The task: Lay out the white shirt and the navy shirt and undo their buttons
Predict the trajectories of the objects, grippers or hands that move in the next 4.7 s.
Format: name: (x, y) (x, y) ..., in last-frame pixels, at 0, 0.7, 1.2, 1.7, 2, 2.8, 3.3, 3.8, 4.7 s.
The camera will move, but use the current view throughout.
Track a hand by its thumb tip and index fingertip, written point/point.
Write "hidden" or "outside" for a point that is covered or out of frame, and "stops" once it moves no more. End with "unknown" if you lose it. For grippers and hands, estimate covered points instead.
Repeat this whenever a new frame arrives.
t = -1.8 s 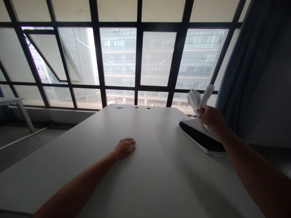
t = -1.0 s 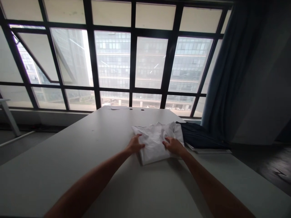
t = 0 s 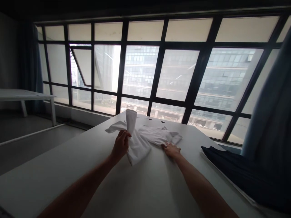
white button-up shirt: (133, 138) (168, 175) (166, 185) outside (171, 214) (164, 217) outside (164, 209) outside
loosely folded white garment: (161, 136) (173, 135) stops
left hand: (126, 139)/(130, 139) (163, 177)/(159, 179) (152, 168)/(152, 158) unknown
right hand: (162, 146)/(165, 144) (183, 180)/(181, 159) (186, 175)/(184, 169) (243, 161)/(221, 161) (176, 206)/(168, 184) (171, 199)/(168, 192) (212, 166)/(216, 171) (200, 168)/(198, 161) (185, 203)/(187, 200)

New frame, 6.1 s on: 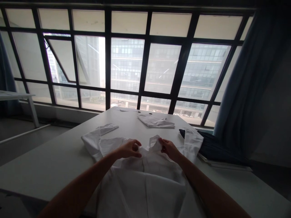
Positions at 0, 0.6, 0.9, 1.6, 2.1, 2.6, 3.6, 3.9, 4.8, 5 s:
white button-up shirt: (143, 177) (144, 175) (144, 174) (144, 176) (145, 171) (146, 173) stops
left hand: (141, 158)/(141, 148) (133, 140)/(131, 140) (129, 136)/(129, 135) (138, 171)/(140, 159) (143, 155)/(143, 154) (143, 157)/(146, 158) (147, 156)/(146, 158) (147, 156)/(147, 158) (147, 159)/(147, 160) (147, 160)/(148, 161)
right hand: (159, 139)/(159, 145) (162, 144)/(162, 146) (158, 143)/(161, 155) (148, 168)/(147, 164) (145, 155)/(149, 157) (145, 160)/(148, 162) (150, 156)/(151, 161) (150, 157)/(150, 160) (151, 161)/(152, 164) (150, 159)/(153, 163)

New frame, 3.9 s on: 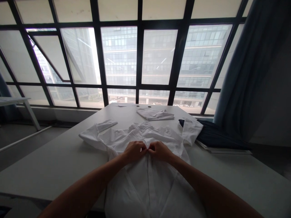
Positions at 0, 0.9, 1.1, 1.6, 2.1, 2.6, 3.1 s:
left hand: (146, 150)/(146, 151) (147, 153)/(147, 154) (147, 153)/(147, 155) (147, 152)/(147, 153) (135, 137)/(134, 138) (144, 153)/(142, 154) (144, 157)/(144, 157)
right hand: (149, 150)/(150, 153) (151, 154)/(152, 157) (150, 152)/(153, 156) (151, 151)/(153, 155) (153, 139)/(155, 143) (147, 157)/(150, 160) (145, 153)/(148, 157)

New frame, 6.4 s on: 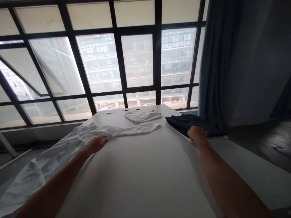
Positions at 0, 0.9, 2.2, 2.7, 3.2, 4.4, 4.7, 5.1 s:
white button-up shirt: (61, 156) (30, 177) stops
navy shirt: (193, 126) (138, 150) (131, 175) (126, 173) (130, 173) (135, 179) (131, 174) (132, 173)
left hand: (108, 142)/(108, 140) (125, 152)/(125, 145) (132, 160)/(133, 156) (113, 167)/(104, 164) (89, 143)/(84, 147) (122, 153)/(123, 150) (116, 139)/(117, 138) (126, 154)/(128, 145)
right hand: (189, 130)/(190, 130) (155, 150)/(152, 143) (147, 155)/(142, 143) (154, 147)/(153, 145) (181, 121)/(183, 119) (156, 147)/(156, 138) (163, 146)/(161, 143) (148, 143)/(146, 138)

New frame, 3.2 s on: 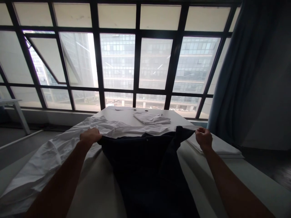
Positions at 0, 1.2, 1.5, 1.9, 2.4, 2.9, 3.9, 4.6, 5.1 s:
navy shirt: (148, 170) (148, 177) (149, 171) (148, 170) (147, 171) (147, 170) (145, 168) stops
left hand: (104, 134)/(100, 136) (132, 150)/(133, 147) (130, 135)/(130, 134) (136, 151)/(138, 143) (144, 168)/(149, 163) (144, 164)/(145, 164) (142, 151)/(144, 152) (151, 164)/(151, 167) (146, 147)/(143, 151)
right hand: (195, 129)/(197, 128) (165, 151)/(166, 142) (174, 151)/(172, 148) (159, 145)/(157, 140) (146, 150)/(150, 152) (143, 151)/(148, 153) (146, 152)/(148, 153) (149, 150)/(150, 151) (147, 148)/(148, 149)

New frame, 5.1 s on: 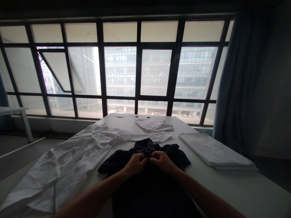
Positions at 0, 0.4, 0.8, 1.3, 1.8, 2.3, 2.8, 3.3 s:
navy shirt: (148, 180) (148, 182) (149, 183) (150, 186) stops
left hand: (149, 158)/(145, 163) (148, 160)/(145, 163) (151, 163)/(148, 166) (150, 173)/(149, 175) (153, 172)/(150, 176) (149, 159)/(149, 154) (148, 163)/(147, 162) (146, 159)/(146, 162)
right hand: (150, 160)/(151, 160) (151, 161)/(153, 162) (151, 165)/(152, 165) (158, 158)/(158, 156) (153, 160)/(155, 164) (151, 156)/(151, 158) (148, 159)/(152, 163) (149, 157)/(152, 161)

